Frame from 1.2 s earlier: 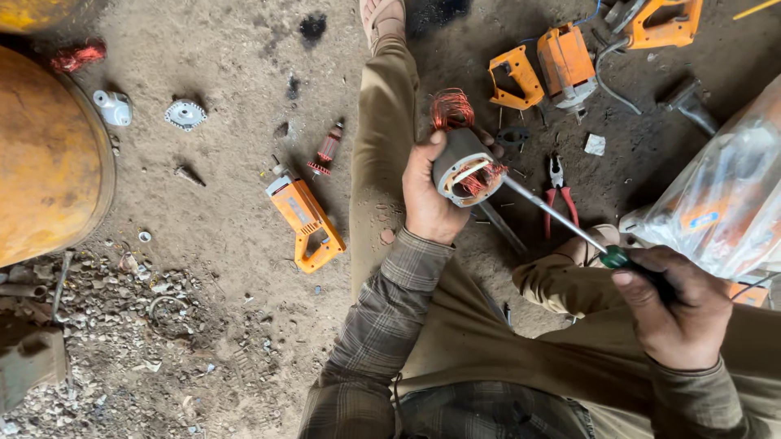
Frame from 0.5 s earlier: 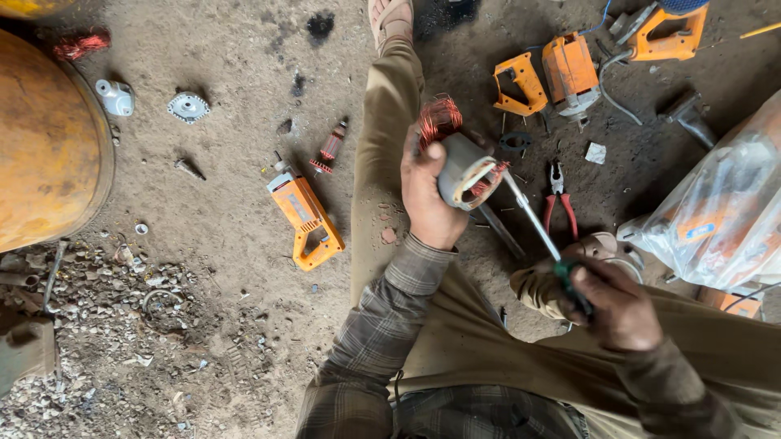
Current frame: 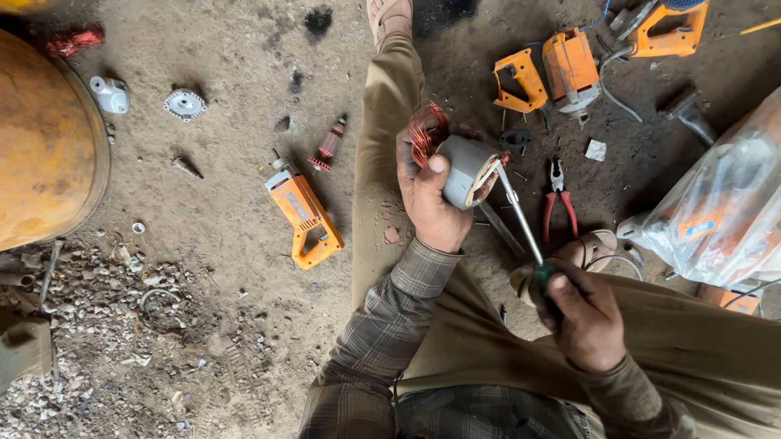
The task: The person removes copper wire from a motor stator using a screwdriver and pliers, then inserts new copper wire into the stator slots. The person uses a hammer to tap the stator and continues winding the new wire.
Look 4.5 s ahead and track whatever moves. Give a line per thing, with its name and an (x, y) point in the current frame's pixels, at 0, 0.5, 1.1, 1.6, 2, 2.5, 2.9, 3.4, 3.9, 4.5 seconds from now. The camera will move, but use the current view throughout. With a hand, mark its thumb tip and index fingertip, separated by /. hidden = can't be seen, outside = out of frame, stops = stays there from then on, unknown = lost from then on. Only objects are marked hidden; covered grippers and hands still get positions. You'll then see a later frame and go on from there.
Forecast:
grey motor stator with copper windings: (463, 168) (443, 162) (459, 179) (473, 186) (503, 223) (484, 201) (493, 220) (478, 225) (490, 225) (482, 216)
green-handled screwdriver: (533, 250) (476, 230) (520, 207) (564, 214) (597, 260) (580, 243) (563, 226) (546, 245) (549, 237) (530, 237)
left hand: (440, 161)/(435, 118) (423, 162)/(415, 121) (426, 156)/(468, 139) (457, 168)/(485, 148) (482, 211)/(508, 177) (450, 185)/(487, 150) (473, 205)/(498, 170) (449, 205)/(478, 179) (455, 203)/(486, 177) (441, 190)/(487, 169)
right hand: (557, 276)/(523, 273) (487, 257)/(465, 251) (514, 220)/(534, 191) (582, 214)/(603, 204) (616, 283)/(612, 267) (651, 277)/(653, 263) (548, 234)/(537, 227) (508, 262)/(525, 237) (528, 253)/(533, 229) (495, 248)/(520, 226)

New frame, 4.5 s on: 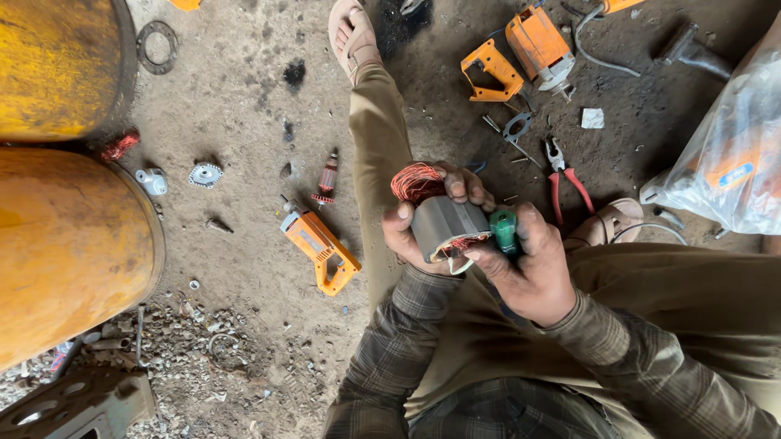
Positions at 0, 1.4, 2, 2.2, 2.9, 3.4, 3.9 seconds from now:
grey motor stator with copper windings: (447, 223) (464, 197) (463, 195) (462, 194) (463, 194) (462, 200) (420, 202)
green-handled screwdriver: (503, 233) (539, 224) (514, 228) (505, 231) (537, 221) (501, 224) (561, 167)
left hand: (401, 208)/(441, 178) (431, 171)/(462, 155) (433, 180)/(447, 156) (433, 181)/(439, 153) (428, 182)/(438, 153) (427, 190)/(440, 161) (374, 182)/(412, 159)
right hand: (471, 250)/(491, 224) (508, 229)/(526, 201) (490, 231)/(497, 209) (483, 235)/(495, 205) (492, 228)/(499, 212) (482, 230)/(489, 204) (543, 178)/(552, 175)

